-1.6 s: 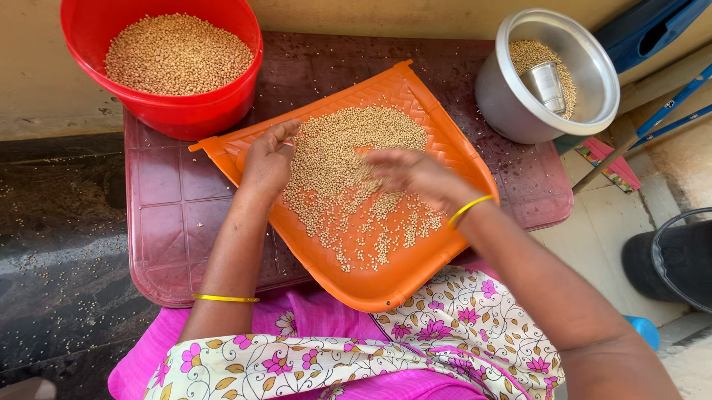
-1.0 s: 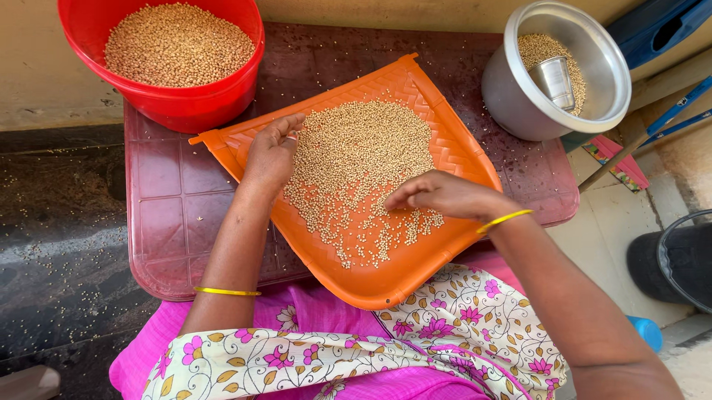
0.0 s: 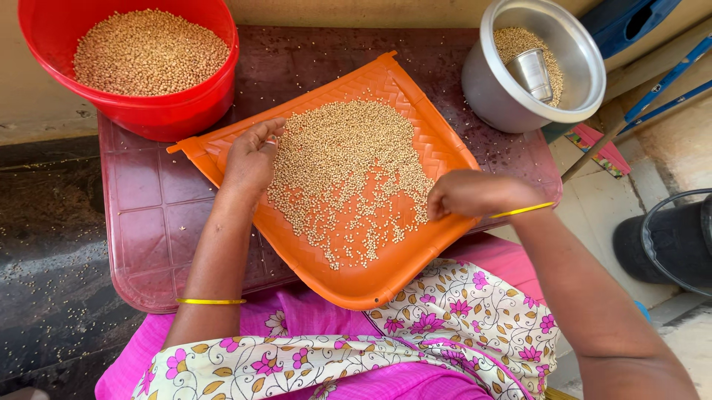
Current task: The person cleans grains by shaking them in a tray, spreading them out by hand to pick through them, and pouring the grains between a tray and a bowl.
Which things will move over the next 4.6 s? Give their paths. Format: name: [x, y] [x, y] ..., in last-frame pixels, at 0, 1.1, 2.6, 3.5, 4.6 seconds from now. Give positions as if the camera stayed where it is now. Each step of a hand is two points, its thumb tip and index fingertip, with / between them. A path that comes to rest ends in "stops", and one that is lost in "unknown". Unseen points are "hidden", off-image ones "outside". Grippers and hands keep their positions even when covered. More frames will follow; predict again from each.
orange plastic winnowing tray: [343, 178] [343, 178] [355, 175] [373, 143] [410, 10]
red plastic bowl: [136, 61] [136, 61] [136, 61] [136, 61] [216, 67]
left hand: [274, 145]/[284, 121] [273, 141]/[284, 120] [270, 206]/[265, 194] [288, 167]/[267, 122] [220, 112]/[214, 96]
right hand: [449, 207]/[438, 216] [449, 161]/[434, 153] [463, 169]/[449, 144] [480, 155]/[473, 131] [513, 107]/[506, 87]

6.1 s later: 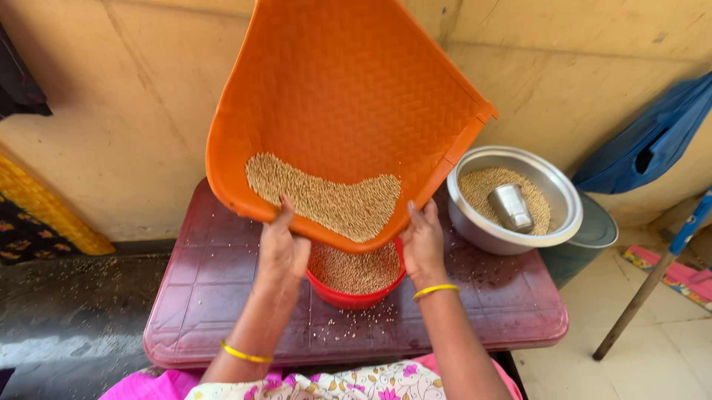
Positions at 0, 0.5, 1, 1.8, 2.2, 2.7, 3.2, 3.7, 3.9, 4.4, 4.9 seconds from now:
orange plastic winnowing tray: [339, 122] [356, 115] [385, 125] [470, 243] [425, 143] [345, 118] [360, 124] [386, 132] [396, 132] [390, 132] [371, 131]
left hand: [288, 200]/[282, 186] [289, 189]/[282, 171] [290, 192]/[279, 169] [341, 210]/[334, 160] [273, 180]/[260, 156] [251, 186]/[242, 164] [259, 189]/[253, 169] [275, 194]/[264, 171] [275, 193]/[267, 172] [272, 191]/[266, 172] [259, 184]/[248, 166]
right hand: [411, 204]/[414, 187] [426, 194]/[411, 180] [423, 197]/[406, 184] [422, 215]/[411, 204] [406, 202]/[405, 186] [380, 229]/[385, 197] [366, 247]/[358, 233] [374, 237]/[359, 229] [388, 233]/[373, 222] [382, 237]/[366, 226] [397, 228]/[389, 230]

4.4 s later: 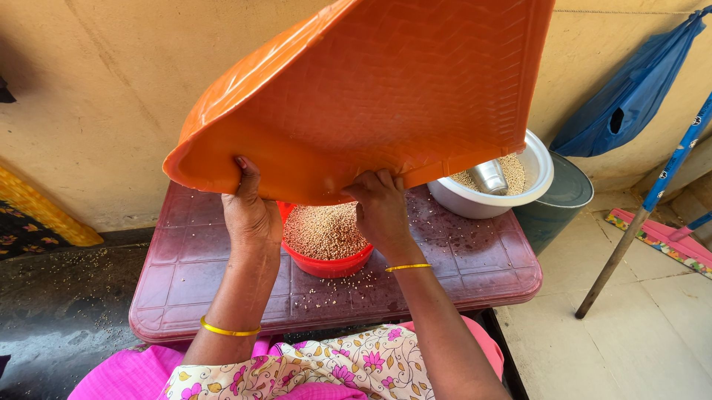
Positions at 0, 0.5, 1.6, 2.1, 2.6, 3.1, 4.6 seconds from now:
orange plastic winnowing tray: [362, 98] [342, 97] [402, 92] [523, 92] [505, 91] [397, 128] [334, 218]
red plastic bowl: [326, 233] [326, 233] [326, 233] [334, 221] [274, 200] [180, 158] [193, 159]
left hand: [246, 159]/[240, 142] [233, 152]/[222, 136] [251, 154]/[275, 124] [312, 235]/[291, 240] [254, 220]/[256, 216] [176, 174]/[175, 178] [249, 216]/[251, 205]
right hand: [361, 203]/[344, 194] [374, 194]/[365, 196] [415, 183]/[414, 170] [466, 182]/[479, 161] [465, 185]/[483, 161] [459, 198]/[458, 184] [409, 216]/[412, 236]

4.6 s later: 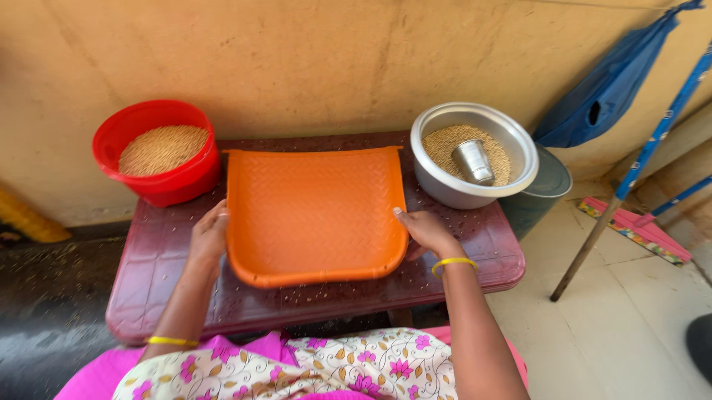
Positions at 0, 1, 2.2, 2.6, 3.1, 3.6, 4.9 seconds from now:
orange plastic winnowing tray: [317, 214] [316, 215] [316, 215] [316, 215] [316, 215] [316, 215] [313, 233]
small steel cup: [473, 162] [476, 143] [486, 123] [405, 191] [397, 205] [473, 155] [463, 163]
left hand: [226, 215]/[228, 203] [428, 158]/[424, 153] [375, 175]/[364, 144] [310, 279]/[308, 260] [309, 293]/[306, 287] [309, 295]/[305, 289] [214, 222]/[232, 218]
right hand: [395, 211]/[399, 230] [486, 152]/[491, 132] [473, 154]/[483, 109] [417, 209]/[411, 168] [399, 209]/[382, 182] [492, 149]/[487, 123] [401, 266]/[394, 247]

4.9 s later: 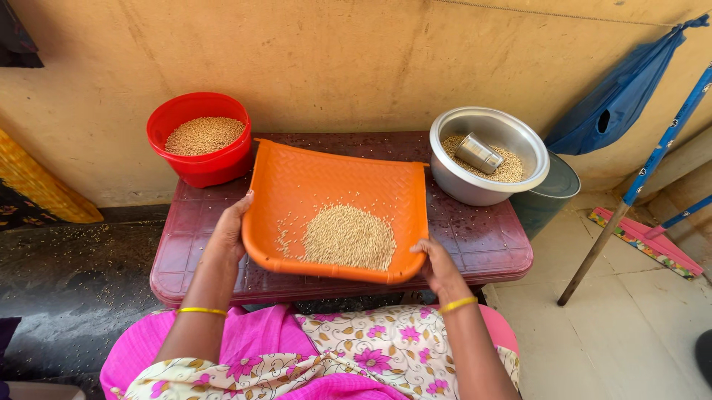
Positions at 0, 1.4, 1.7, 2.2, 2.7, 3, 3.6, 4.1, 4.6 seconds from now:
orange plastic winnowing tray: [336, 211] [339, 154] [334, 254] [329, 178] [328, 243] [331, 213] [354, 241] [352, 226] [351, 204]
left hand: [251, 195]/[265, 194] [189, 153]/[226, 147] [237, 230]/[262, 230] [217, 149]/[243, 146] [229, 223]/[257, 222] [252, 243]/[279, 235] [254, 277]/[277, 264] [334, 295]/[344, 281] [229, 179]/[242, 175]
right hand: [414, 246]/[408, 230] [479, 231]/[458, 211] [439, 280]/[419, 270] [455, 228]/[432, 215] [454, 258]/[416, 244] [439, 290]/[406, 262] [472, 248]/[449, 236] [408, 291]/[423, 258] [450, 209]/[441, 203]

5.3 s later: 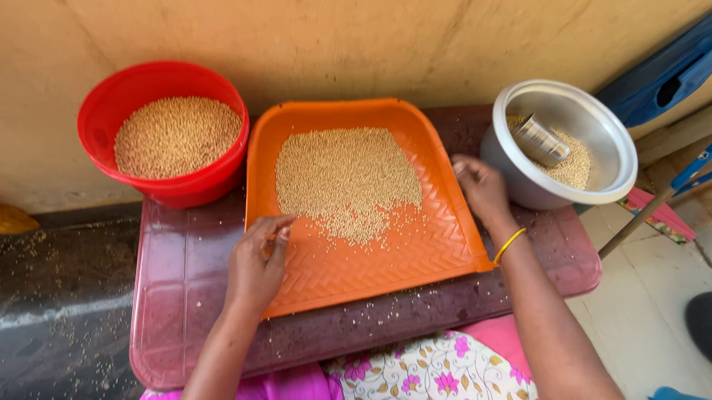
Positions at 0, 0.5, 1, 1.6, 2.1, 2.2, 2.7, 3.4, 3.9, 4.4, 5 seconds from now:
left hand: [284, 230]/[288, 219] [285, 227]/[279, 198] [267, 223]/[269, 194] [258, 220]/[268, 193] [304, 235]/[303, 211] [320, 250]/[321, 219] [334, 266]/[336, 231] [328, 259]/[328, 226] [327, 257]/[326, 225] [284, 226]/[286, 198] [256, 219]/[270, 194]
right hand: [455, 168]/[452, 161] [409, 196]/[402, 188] [333, 258]/[345, 216] [292, 327]/[288, 274] [421, 214]/[413, 202] [418, 216]/[408, 205] [390, 229]/[376, 219] [383, 250]/[382, 247] [398, 246]/[395, 244] [411, 258]/[407, 265] [414, 264]/[393, 257]

